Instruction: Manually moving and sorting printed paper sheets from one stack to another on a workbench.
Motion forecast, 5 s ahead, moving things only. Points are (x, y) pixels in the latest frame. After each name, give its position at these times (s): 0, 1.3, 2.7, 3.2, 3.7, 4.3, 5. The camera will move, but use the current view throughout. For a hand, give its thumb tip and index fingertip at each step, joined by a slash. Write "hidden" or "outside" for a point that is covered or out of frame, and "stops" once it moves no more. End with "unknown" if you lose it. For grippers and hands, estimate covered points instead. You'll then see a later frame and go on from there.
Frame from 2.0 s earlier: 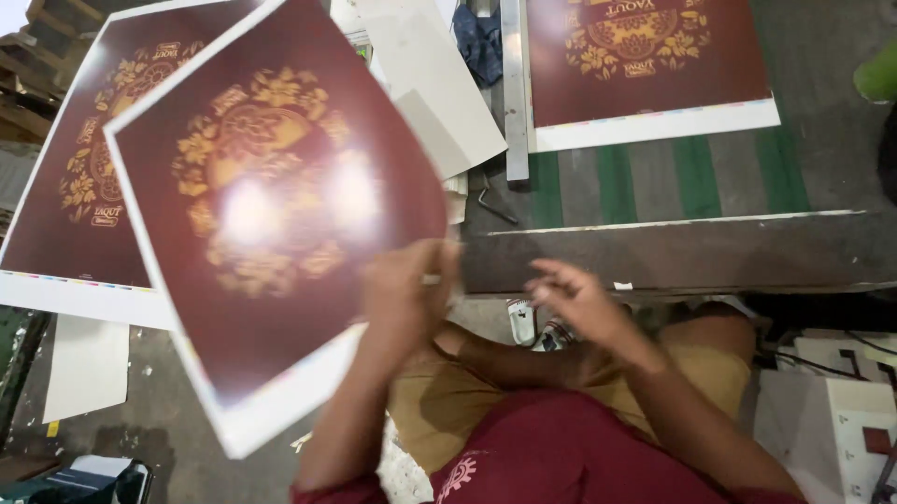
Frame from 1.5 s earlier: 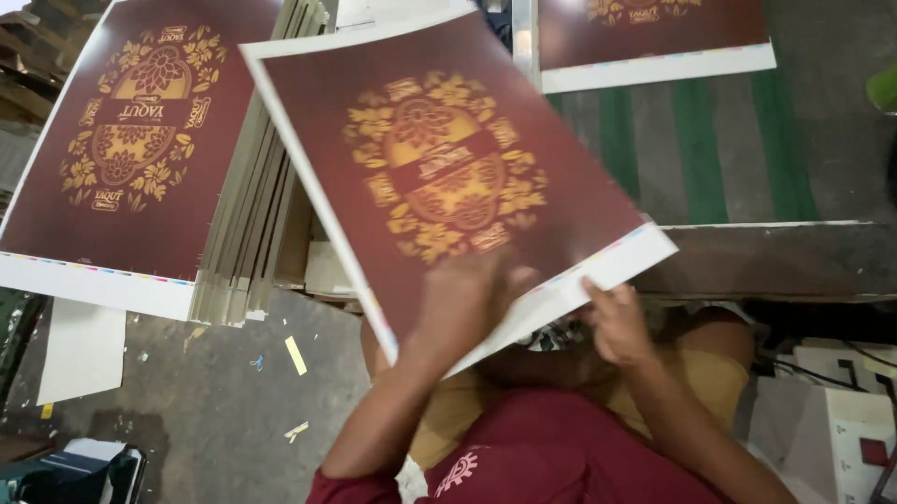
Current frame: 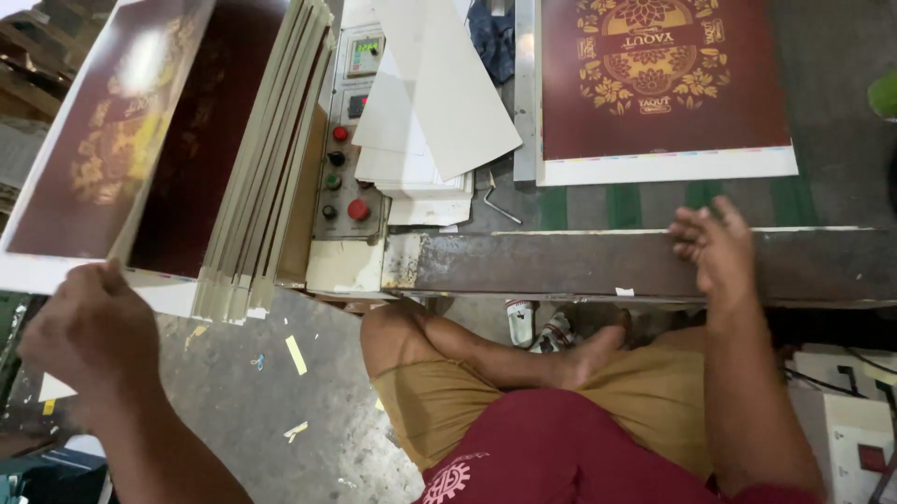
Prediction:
maroon and gold printed sheet: (123, 119) (657, 132) outside outside outside hidden hidden
maroon and gold printed sheet: (203, 147) (203, 147) (173, 123) (451, 109) (669, 135) (661, 44) outside
maroon and gold printed sheet: hidden hidden (224, 133) (224, 133) (228, 138) (215, 150) (341, 164)
left hand: (109, 285)/(111, 304) (209, 248)/(171, 250) (113, 214)/(97, 227) (606, 263)/(597, 239) (362, 291)/(301, 252) (290, 290)/(286, 285) (524, 296)/(517, 265)
right hand: (700, 212)/(713, 196) (759, 278)/(770, 266) (625, 265)/(623, 245) (542, 280)/(545, 253) (752, 272)/(752, 262) (734, 153)/(722, 153) (558, 270)/(544, 261)

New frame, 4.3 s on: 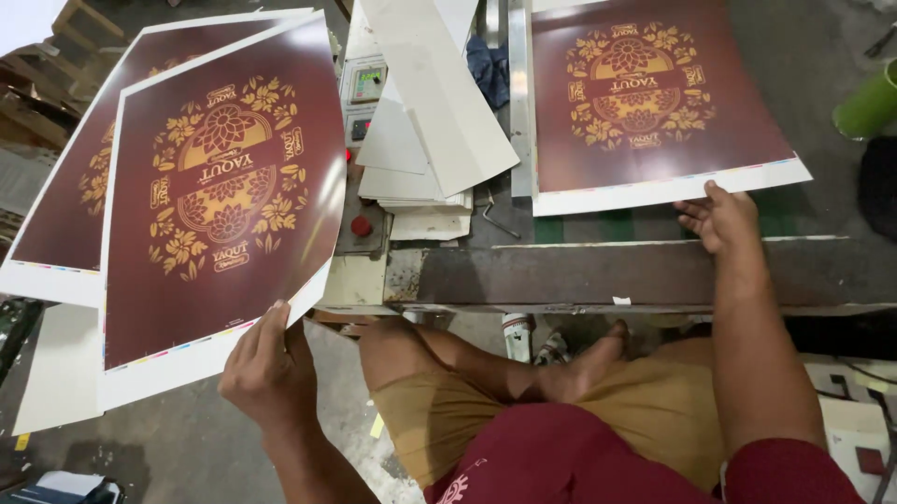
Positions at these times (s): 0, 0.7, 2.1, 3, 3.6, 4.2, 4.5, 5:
maroon and gold printed sheet: (638, 84) (565, 44) hidden hidden hidden hidden hidden hidden
maroon and gold printed sheet: (221, 175) (344, 188) (620, 122) (672, 35) (672, 35) hidden hidden hidden
maroon and gold printed sheet: (77, 189) (77, 189) (77, 189) (144, 164) (513, 116) (640, 127) (633, 91) (615, 28)
left hand: (286, 312)/(282, 307) (516, 317)/(509, 287) (184, 328)/(137, 318) (167, 295)/(164, 306) (556, 295)/(542, 262) (212, 317)/(158, 324) (196, 318)/(171, 327) (148, 302)/(130, 332)
right hand: (710, 183)/(699, 182) (548, 293)/(534, 284) (719, 228)/(721, 220) (609, 281)/(605, 263) (560, 283)/(561, 275) (724, 249)/(723, 241) (704, 190)/(701, 186) (659, 247)/(666, 229)

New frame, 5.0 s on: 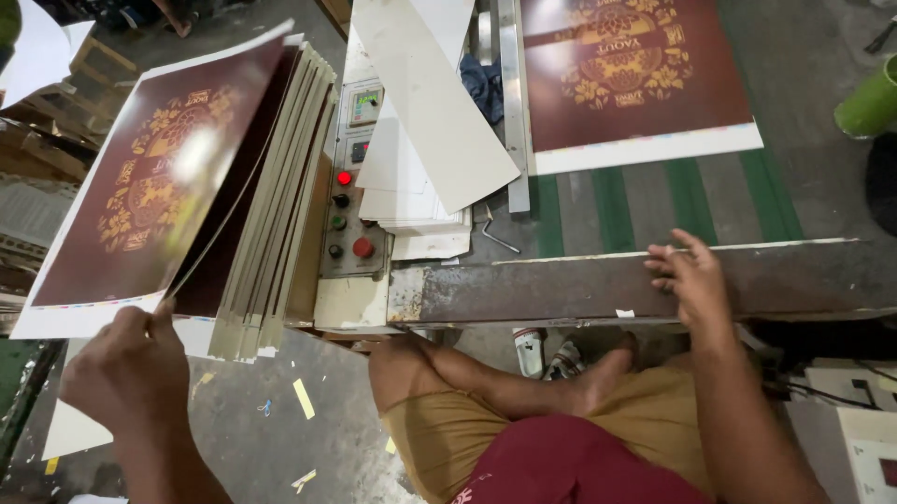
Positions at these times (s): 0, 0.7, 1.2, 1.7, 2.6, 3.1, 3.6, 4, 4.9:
maroon and gold printed sheet: (161, 168) (387, 166) (624, 143) (639, 101) (592, 36) (592, 36) hidden hidden hidden
maroon and gold printed sheet: hidden (176, 168) (193, 152) (204, 157) (314, 162) (477, 144) (620, 155) (618, 100) (619, 23)
maroon and gold printed sheet: hidden hidden hidden hidden (175, 152) (175, 152) (175, 152) (161, 158) (180, 180)
left hand: (168, 316)/(152, 346) (563, 288)/(548, 278) (299, 299)/(241, 288) (245, 294)/(242, 291) (488, 284)/(480, 262) (398, 302)/(373, 279) (268, 317)/(228, 297) (220, 331)/(206, 323) (192, 306)/(176, 327)
right hand: (668, 249)/(674, 231) (525, 317)/(529, 317) (733, 265)/(737, 254) (709, 204)/(713, 196) (522, 284)/(497, 272) (662, 254)/(666, 228) (777, 278)/(792, 254) (749, 196)/(759, 182) (651, 231)/(651, 214)

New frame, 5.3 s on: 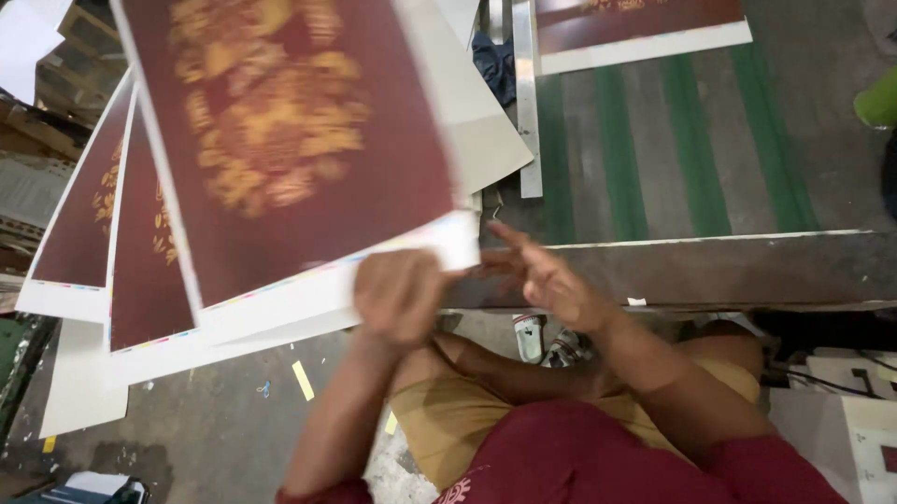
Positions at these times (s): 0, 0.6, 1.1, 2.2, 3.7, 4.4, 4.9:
maroon and gold printed sheet: (273, 84) (632, 99) (642, 75) (623, 8) hidden hidden hidden
maroon and gold printed sheet: (151, 238) (216, 172) (212, 160) (410, 121) (613, 44) (613, 44) hidden
maroon and gold printed sheet: hidden hidden hidden (236, 183) (262, 179) (546, 166) (643, 159)
left hand: (447, 273)/(429, 263) (366, 328)/(316, 274) (258, 350)/(252, 332) (560, 303)/(557, 273) (359, 317)/(352, 302) (262, 295)/(236, 282) (196, 340)/(163, 333)
right hand: (527, 268)/(507, 227) (763, 227)/(767, 211) (777, 163)/(777, 154) (506, 311)/(504, 290) (596, 241)/(593, 224) (685, 282)/(687, 267) (773, 296)/(786, 270)

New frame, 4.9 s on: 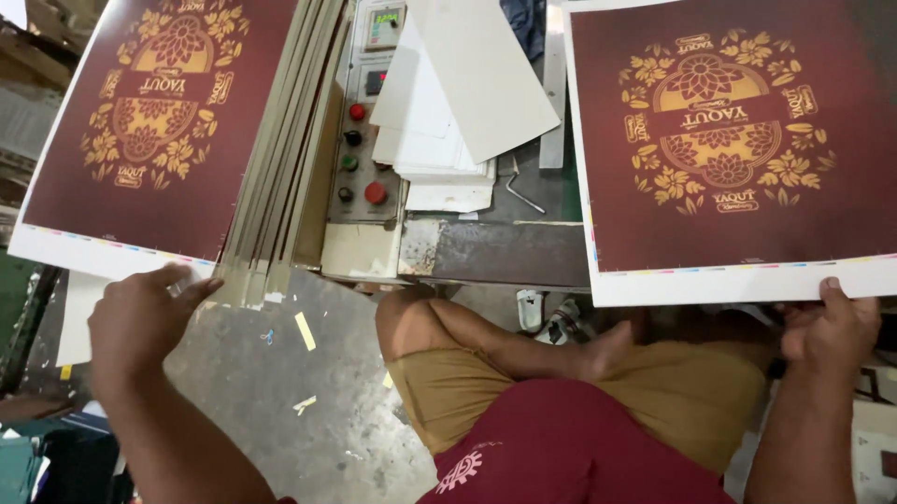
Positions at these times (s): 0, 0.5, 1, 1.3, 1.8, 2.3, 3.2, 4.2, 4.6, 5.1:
maroon and gold printed sheet: (718, 120) (717, 47) outside outside outside hidden hidden hidden hidden hidden
maroon and gold printed sheet: (161, 95) (163, 98) (294, 173) (406, 150) (647, 129) (709, 90) (683, 20) hidden hidden hidden
maroon and gold printed sheet: hidden (122, 140) (122, 140) (122, 140) (122, 140) (122, 140) (142, 188) (671, 112) (737, 106) (720, 31)
maroon and gold printed sheet: hidden hidden hidden hidden hidden hidden (185, 74) (185, 74) (185, 74) (179, 98)
left hand: (216, 281)/(181, 271) (130, 268)/(125, 294) (435, 275)/(433, 267) (599, 279)/(583, 274) (279, 241)/(233, 225) (216, 236)/(179, 227) (146, 234)/(125, 247) (290, 225)/(243, 206) (249, 255)/(205, 249) (194, 296)/(197, 316)
right hand: (822, 283)/(843, 256) (775, 168)/(779, 159) (605, 241)/(602, 222) (528, 311)/(530, 286) (757, 274)/(776, 257) (799, 222)/(815, 207) (680, 226)/(683, 204) (757, 265)/(769, 253) (810, 249)/(817, 236) (782, 159)/(776, 153)

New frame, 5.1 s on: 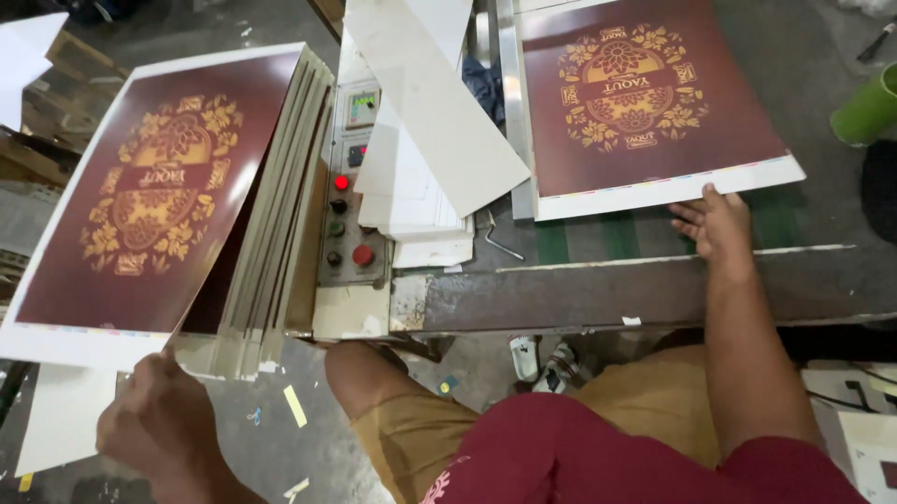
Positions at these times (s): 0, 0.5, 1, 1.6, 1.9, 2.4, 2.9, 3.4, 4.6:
maroon and gold printed sheet: (631, 87) (632, 28) (632, 28) hidden hidden hidden hidden hidden hidden
maroon and gold printed sheet: (160, 182) (322, 181) (504, 150) (685, 144) (666, 100) outside outside outside hidden
maroon and gold printed sheet: hidden (170, 157) (170, 157) (170, 157) (170, 157) (147, 159) (261, 178) (449, 146) (633, 70)
left hand: (172, 365)/(174, 385) (501, 265)/(490, 274) (423, 279)/(423, 254) (225, 338)/(187, 338) (198, 349)/(183, 351) (139, 335)/(135, 359) (396, 246)/(389, 245) (533, 278)/(522, 247) (218, 344)/(187, 354)
right hand: (708, 185)/(703, 181) (532, 318)/(527, 278) (634, 270)/(631, 261) (808, 320)/(791, 311) (766, 253)/(773, 240) (714, 183)/(729, 174) (543, 270)/(536, 249) (588, 260)/(585, 252) (719, 165)/(720, 159)

